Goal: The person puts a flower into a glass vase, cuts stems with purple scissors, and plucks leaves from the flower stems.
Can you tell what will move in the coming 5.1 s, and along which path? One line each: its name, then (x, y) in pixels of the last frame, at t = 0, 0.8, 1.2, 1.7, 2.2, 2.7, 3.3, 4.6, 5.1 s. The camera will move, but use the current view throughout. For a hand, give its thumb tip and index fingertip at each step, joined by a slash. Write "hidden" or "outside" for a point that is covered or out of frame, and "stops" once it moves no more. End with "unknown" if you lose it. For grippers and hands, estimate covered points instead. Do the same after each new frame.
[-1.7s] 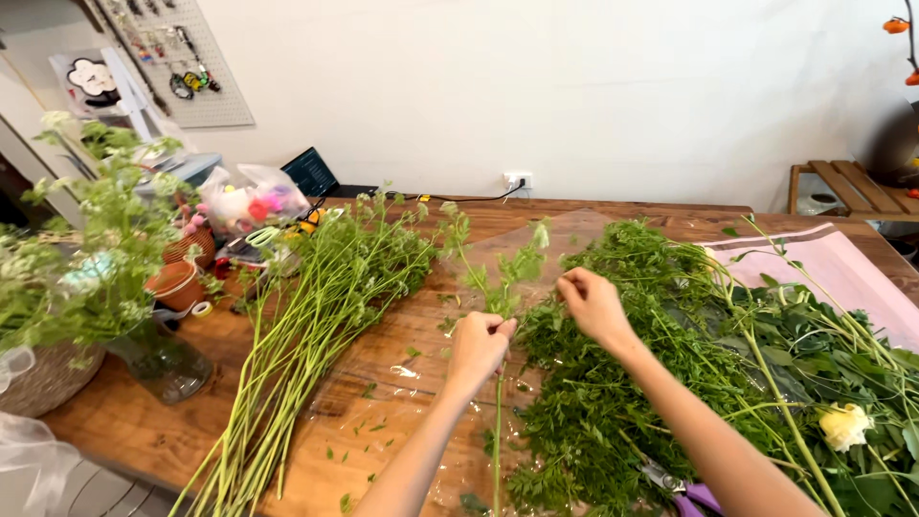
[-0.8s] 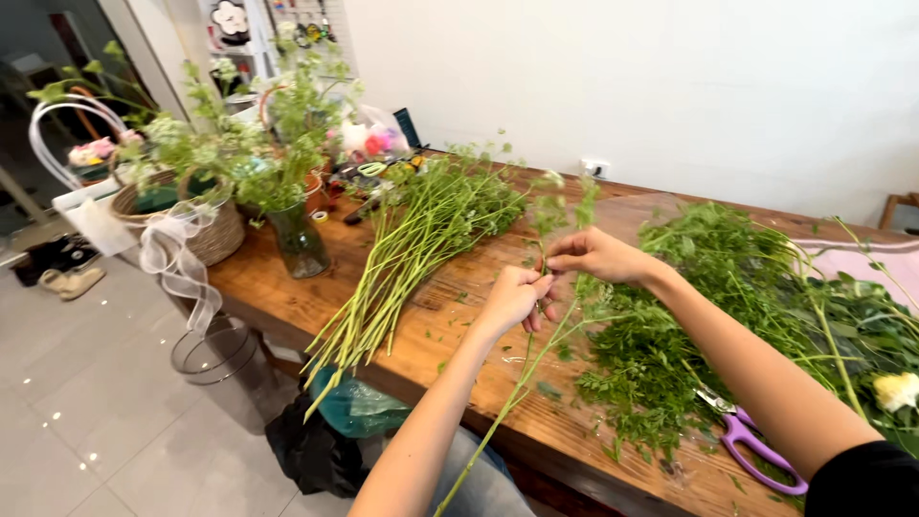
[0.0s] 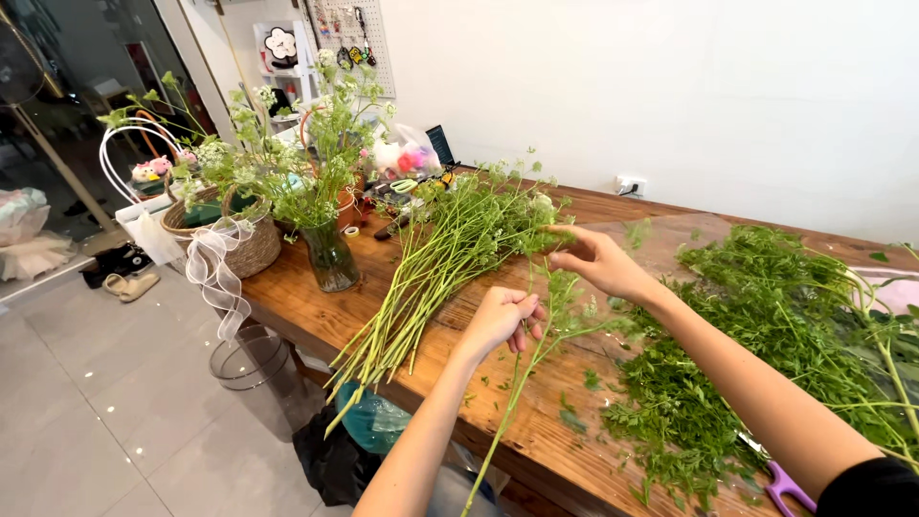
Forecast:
branching white lace flower stem: (537, 345) (555, 355) (582, 348) (619, 350) (639, 331) (654, 325) (614, 373) (578, 365) (586, 357)
left hand: (538, 298)/(543, 318) (563, 296)/(571, 314) (608, 299)/(612, 306) (621, 305)/(633, 325) (682, 269)/(672, 280) (683, 257)/(683, 254) (633, 299)/(632, 309) (566, 279)/(566, 293) (556, 271)/(594, 297)
right hand: (552, 261)/(545, 229) (583, 259)/(579, 257) (602, 323)/(599, 300) (655, 317)/(647, 313) (665, 307)/(661, 306) (663, 264)/(661, 259) (642, 278)/(638, 263) (737, 283)/(741, 266) (619, 341)/(615, 338)

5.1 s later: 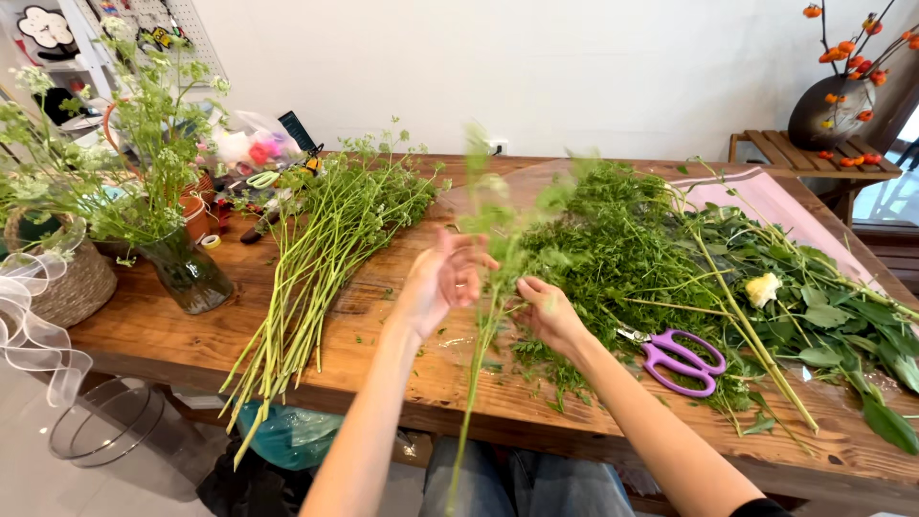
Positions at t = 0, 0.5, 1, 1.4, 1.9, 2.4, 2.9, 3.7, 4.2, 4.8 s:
branching white lace flower stem: (492, 304) (471, 325) (472, 307) (452, 311) (420, 317) (440, 350) (435, 352) (440, 335) (449, 333) (456, 333)
left hand: (450, 225)/(490, 242) (494, 322)/(484, 311) (486, 324)/(479, 315) (473, 310)/(465, 304) (448, 288)/(446, 284) (474, 325)/(465, 320) (471, 323)/(472, 331) (457, 303)/(469, 308) (469, 297)/(475, 305) (481, 300)/(484, 308)
right hand: (518, 281)/(513, 281) (506, 288)/(512, 291) (481, 308)/(488, 306) (481, 312)/(487, 311) (508, 293)/(509, 269) (495, 305)/(500, 296) (492, 324)/(488, 321) (495, 292)/(485, 302) (481, 307)/(477, 313) (506, 295)/(511, 296)

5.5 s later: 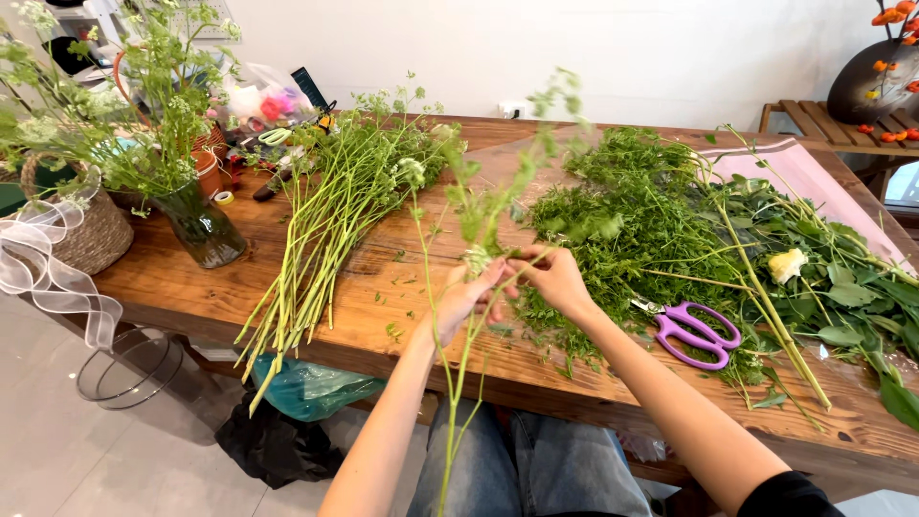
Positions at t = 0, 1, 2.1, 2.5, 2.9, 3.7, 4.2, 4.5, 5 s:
branching white lace flower stem: (475, 299) (482, 294) (459, 294) (458, 287) (460, 277) (464, 276) (466, 278) (464, 275) (455, 274)
left hand: (505, 264)/(516, 273) (522, 279)/(523, 286) (505, 260)/(504, 277) (484, 253)/(488, 267) (501, 237)/(504, 251) (510, 244)/(515, 251) (509, 247)/(512, 258) (506, 245)/(509, 255) (494, 249)/(502, 257)
right hand: (507, 267)/(509, 261) (553, 233)/(550, 231) (524, 232)/(519, 241) (565, 226)/(556, 225) (539, 219)/(544, 205) (540, 204)/(532, 204) (529, 221)/(528, 236) (538, 231)/(541, 239) (527, 237)/(529, 222)

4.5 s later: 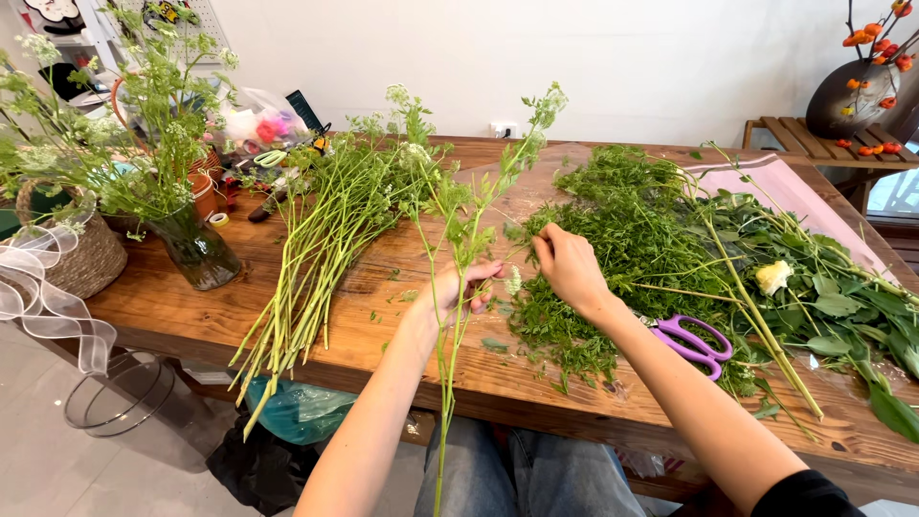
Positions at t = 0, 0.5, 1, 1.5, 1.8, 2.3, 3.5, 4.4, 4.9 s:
branching white lace flower stem: (461, 290) (452, 289) (467, 294) (459, 292) (459, 292) (467, 292) (448, 252) (435, 326) (430, 328)
left hand: (501, 260)/(504, 269) (489, 264)/(498, 271) (507, 270)/(510, 278) (500, 267)/(504, 274) (498, 265)/(501, 274) (504, 273)/(507, 281) (491, 230)/(488, 245) (435, 312)/(433, 314) (429, 323)/(433, 316)
right hand: (532, 246)/(535, 253) (522, 252)/(523, 237) (528, 250)/(521, 264) (542, 227)/(554, 210) (546, 233)/(545, 227) (559, 224)/(556, 226) (577, 219)/(573, 221) (572, 320)/(568, 305) (588, 297)/(587, 298)

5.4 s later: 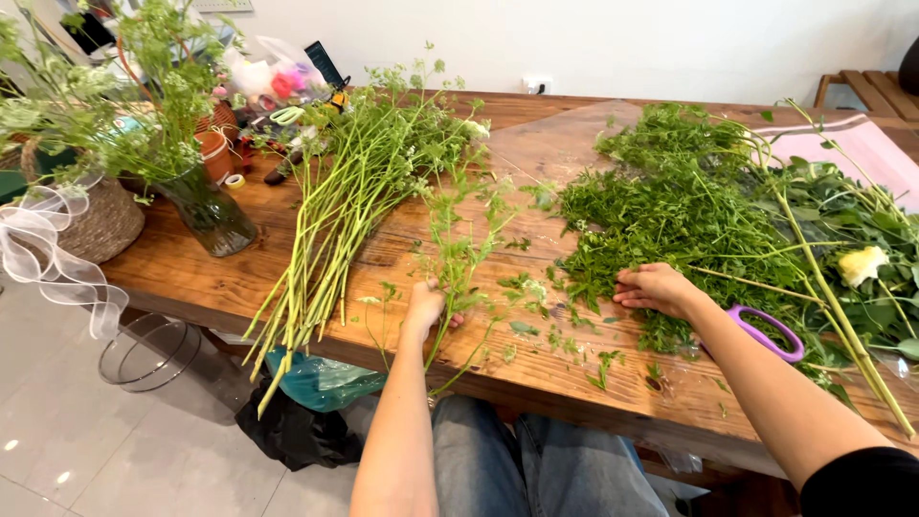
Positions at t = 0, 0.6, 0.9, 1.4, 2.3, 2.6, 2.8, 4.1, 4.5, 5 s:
branching white lace flower stem: (448, 302) (446, 300) (448, 297) (448, 301) (484, 305) (487, 305) (478, 292) (463, 289) (484, 291) (491, 290)
left hand: (450, 290)/(452, 287) (444, 288)/(445, 283) (444, 281)/(444, 275) (457, 290)/(464, 283) (484, 318)/(482, 315) (484, 317)/(483, 317) (479, 306)/(478, 305) (463, 303)/(457, 307) (481, 310)/(476, 314) (487, 312)/(482, 317)
right hand: (616, 276)/(626, 275) (606, 276)/(614, 276) (589, 277)/(611, 268) (488, 298)/(481, 278) (486, 305)/(494, 318) (491, 315)/(495, 325) (534, 289)/(531, 286) (549, 238)/(566, 212) (529, 247)/(517, 205) (508, 246)/(497, 245)

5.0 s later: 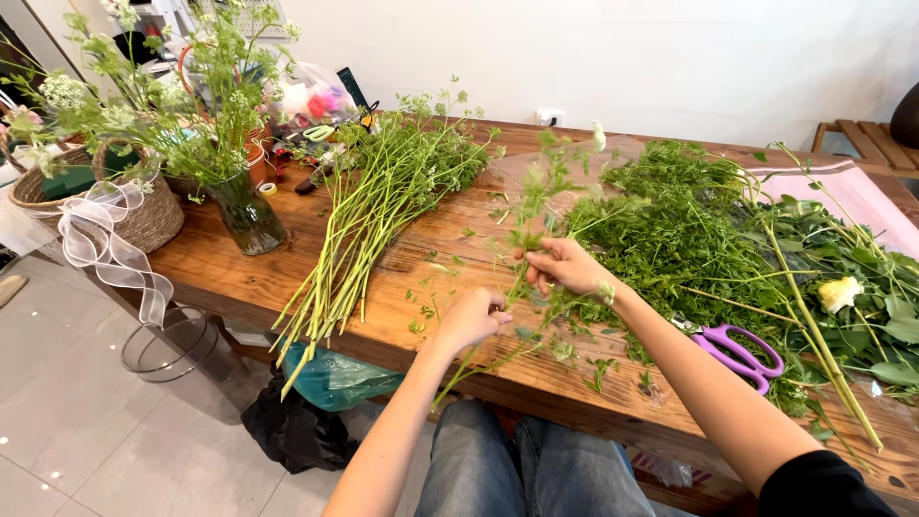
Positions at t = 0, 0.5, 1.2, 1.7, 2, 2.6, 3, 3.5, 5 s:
branching white lace flower stem: (510, 297) (515, 295) (505, 303) (507, 298) (507, 296) (510, 301) (509, 307) (494, 306) (513, 298)
left hand: (506, 318)/(500, 322) (526, 311)/(516, 323) (512, 305)/(514, 308) (512, 308)/(509, 316) (518, 304)/(513, 312) (518, 313)/(520, 314) (526, 296)/(529, 307) (509, 287)/(514, 303) (523, 298)/(530, 294)
right hand: (528, 256)/(518, 256) (523, 290)/(536, 302) (536, 279)/(543, 285) (523, 276)/(528, 295) (535, 302)/(541, 298) (545, 262)/(550, 275) (554, 253)/(545, 250) (556, 254)/(544, 232) (735, 378)/(724, 328)

